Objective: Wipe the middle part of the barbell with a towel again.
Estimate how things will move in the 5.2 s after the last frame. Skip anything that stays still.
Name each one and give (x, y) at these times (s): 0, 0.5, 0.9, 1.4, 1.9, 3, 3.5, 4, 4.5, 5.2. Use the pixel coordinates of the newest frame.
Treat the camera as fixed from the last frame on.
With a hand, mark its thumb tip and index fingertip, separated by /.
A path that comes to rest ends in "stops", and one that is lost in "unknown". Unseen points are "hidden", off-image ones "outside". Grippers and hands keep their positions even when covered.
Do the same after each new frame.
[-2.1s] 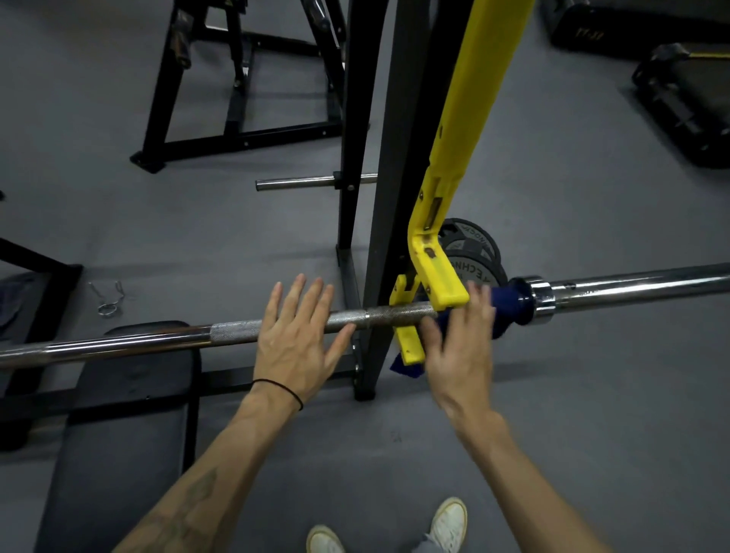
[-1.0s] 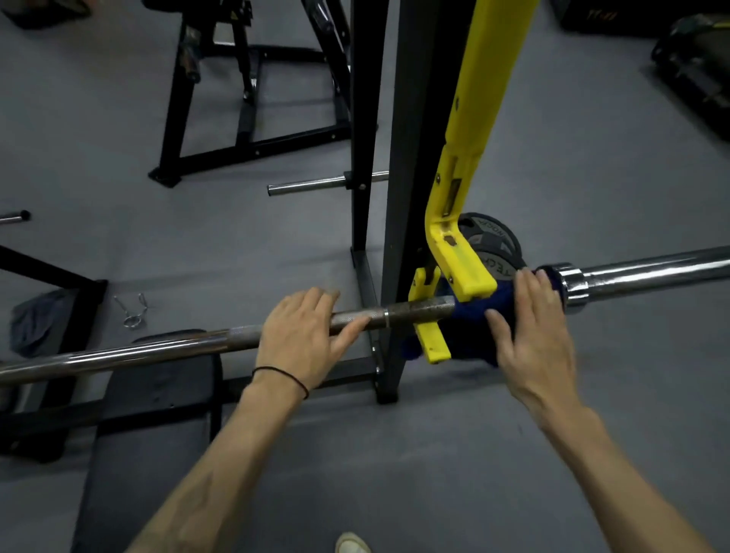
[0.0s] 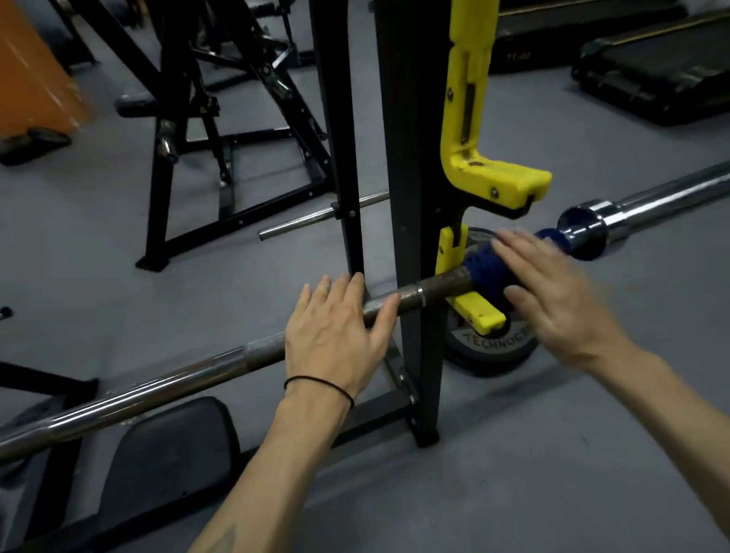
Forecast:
dark blue towel: (493, 269) (512, 289) (501, 289) (517, 293) (453, 336) (403, 368) (397, 344) (352, 365) (329, 375) (434, 345)
steel barbell: (68, 424) (91, 432) (52, 434) (37, 447) outside outside outside outside outside outside
left hand: (394, 297)/(358, 276) (391, 300)/(348, 321) (389, 308)/(354, 318) (364, 325)/(337, 296) (274, 341)/(245, 306) (257, 341)/(251, 309) (259, 357)/(252, 317) (263, 347)/(252, 347) (238, 381)/(216, 326) (218, 362)/(202, 319)
right hand: (505, 277)/(499, 238) (535, 260)/(542, 220) (522, 263)/(535, 218) (560, 243)/(550, 248) (344, 347)/(337, 313) (286, 334)/(286, 318) (391, 303)/(397, 277) (387, 320)/(391, 273) (343, 339)/(345, 289) (371, 323)/(395, 278)

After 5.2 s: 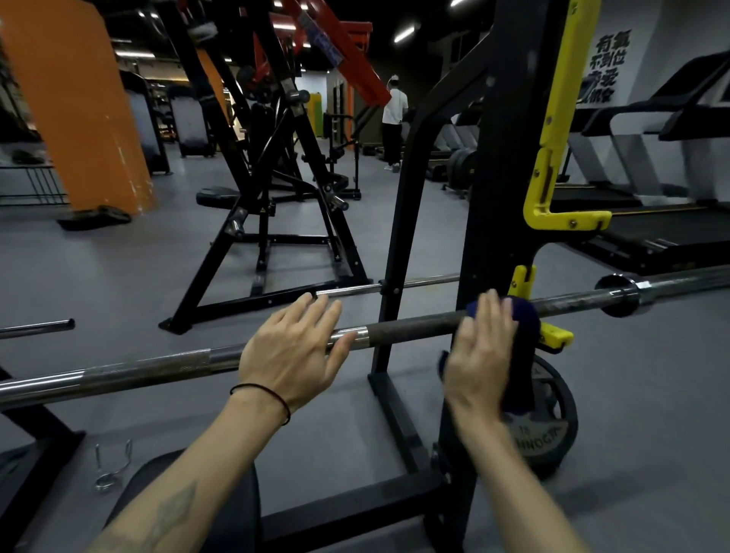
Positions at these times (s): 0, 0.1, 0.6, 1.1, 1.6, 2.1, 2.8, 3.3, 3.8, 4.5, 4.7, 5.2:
dark blue towel: (520, 342) (479, 353) (472, 349) (503, 331) (519, 350) (484, 379) (528, 338) (417, 383) (397, 389) (490, 343) (337, 359) (426, 346)
left hand: (347, 330)/(327, 305) (346, 329)/(329, 308) (337, 324)/(325, 313) (332, 324)/(324, 317) (320, 364)/(294, 332) (295, 357)/(282, 353) (302, 340)/(273, 336) (295, 324)/(278, 335) (289, 322)/(271, 335) (283, 317)/(265, 344) stops
right hand: (470, 318)/(484, 293) (395, 322)/(409, 294) (380, 328)/(395, 294) (430, 321)/(446, 287) (464, 312)/(467, 287) (468, 310)/(467, 282) (467, 300)/(476, 284) (413, 315)/(413, 295) (412, 324)/(415, 294) (435, 301)/(426, 306) (331, 332)/(330, 304) (347, 323)/(345, 318)

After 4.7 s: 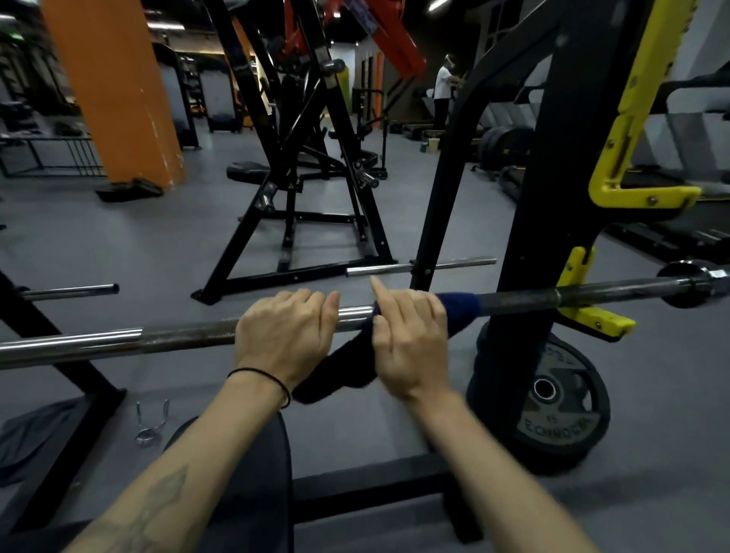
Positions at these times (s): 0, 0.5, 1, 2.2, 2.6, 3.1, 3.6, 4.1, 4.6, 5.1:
dark blue towel: (382, 336) (476, 328) (552, 322) (575, 325) (423, 333) (569, 313) (510, 332) (473, 346) (326, 341) (487, 335)
left hand: (329, 289)/(308, 317) (326, 291)/(308, 321) (321, 293)/(306, 325) (323, 291)/(307, 325) (292, 317)/(282, 303) (232, 307)/(222, 289) (225, 300)/(220, 319) (217, 299)/(210, 328) (213, 299)/(209, 330) (161, 310)/(149, 345)
right hand: (379, 308)/(375, 280) (393, 300)/(388, 295) (470, 293)/(458, 300) (517, 288)/(504, 291) (327, 317)/(330, 285) (506, 282)/(502, 303) (441, 291)/(432, 306) (473, 287)/(476, 305) (226, 313)/(238, 329) (416, 293)/(415, 315)

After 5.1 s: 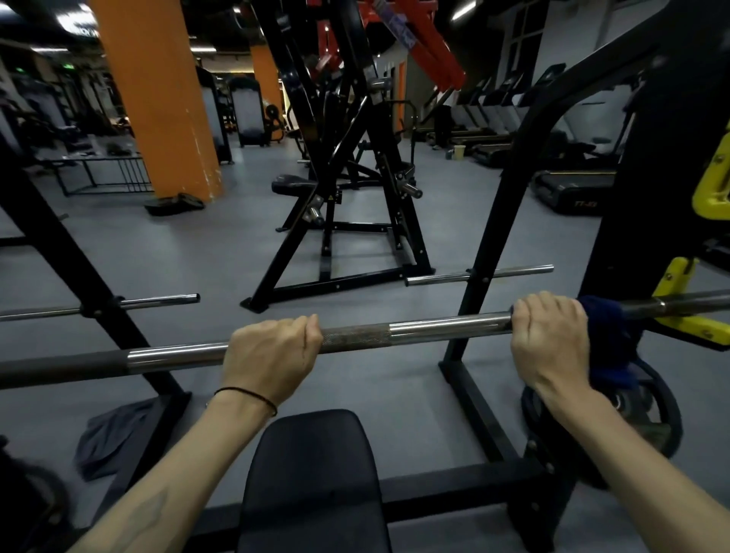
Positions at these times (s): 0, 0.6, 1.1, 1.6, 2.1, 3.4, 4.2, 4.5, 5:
dark blue towel: (605, 340) (462, 366) (431, 345) (605, 337) (459, 369) (391, 360) (390, 354) (596, 341) (450, 367)
left hand: (306, 316)/(292, 347) (304, 310)/(285, 344) (327, 317)/(301, 337) (322, 312)/(302, 331) (325, 316)/(317, 274) (346, 341)/(334, 342) (345, 338)/(349, 314) (351, 340)/(347, 322) (347, 339)/(341, 328)
right hand: (525, 300)/(523, 321) (464, 305)/(474, 327) (339, 321)/(346, 336) (529, 298)/(526, 321) (463, 311)/(467, 317) (374, 329)/(381, 326) (389, 338)/(389, 308) (507, 314)/(507, 300) (461, 323)/(466, 306)

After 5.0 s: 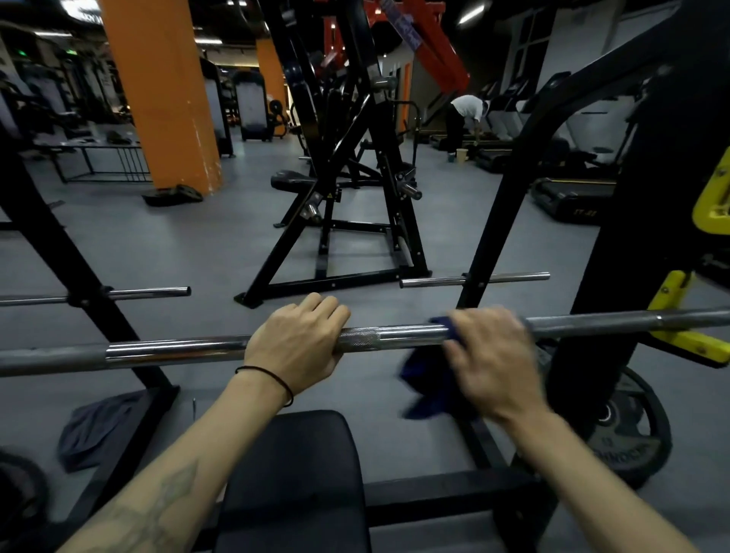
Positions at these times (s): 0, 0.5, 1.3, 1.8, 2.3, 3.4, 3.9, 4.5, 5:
dark blue towel: (439, 374) (401, 342) (414, 343) (578, 354) (520, 340) (584, 354) (440, 373) (337, 359) (483, 360)
left hand: (335, 341)/(330, 329) (344, 348)/(337, 348) (330, 358)/(332, 322) (329, 345)/(322, 329) (320, 360)/(305, 352) (324, 344)/(303, 279) (326, 337)/(298, 288) (302, 327)/(292, 284) (212, 326)/(196, 285)
right hand: (453, 329)/(459, 312) (324, 332)/(335, 320) (346, 372)/(358, 315) (468, 365)/(495, 306) (510, 370)/(499, 304) (476, 341)/(503, 313) (452, 342)/(460, 306) (331, 373)/(329, 319) (386, 353)/(421, 310)

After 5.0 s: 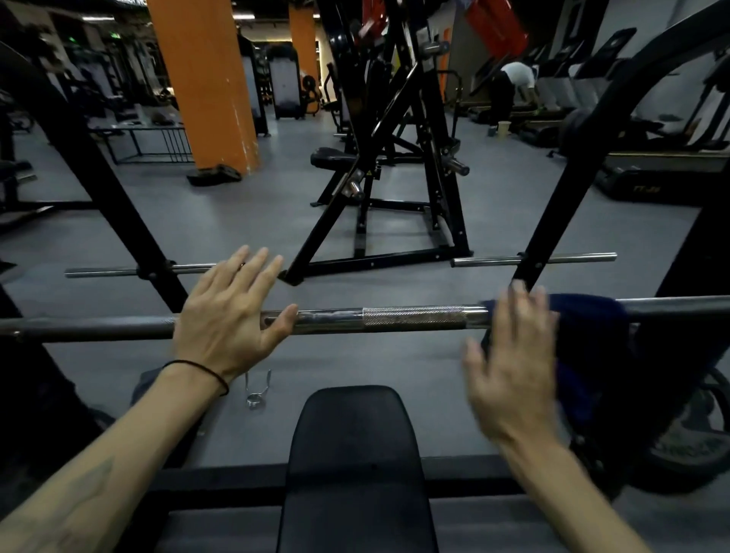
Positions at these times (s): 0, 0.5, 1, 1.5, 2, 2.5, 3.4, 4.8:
dark blue towel: (579, 342) (438, 337) (383, 337) (390, 358) (364, 346) (518, 337) (370, 335) (538, 327)
left hand: (294, 299)/(274, 259) (288, 297)/(268, 265) (285, 295)/(267, 273) (286, 312)/(277, 291) (284, 321)/(272, 324) (304, 281)/(298, 276) (311, 306)/(296, 268) (287, 266)/(274, 301)
right hand: (468, 332)/(504, 289) (435, 345)/(449, 293) (404, 344)/(406, 289) (355, 337)/(358, 297) (283, 331)/(298, 310) (404, 319)/(423, 297) (396, 349)/(410, 292) (465, 326)/(499, 288)

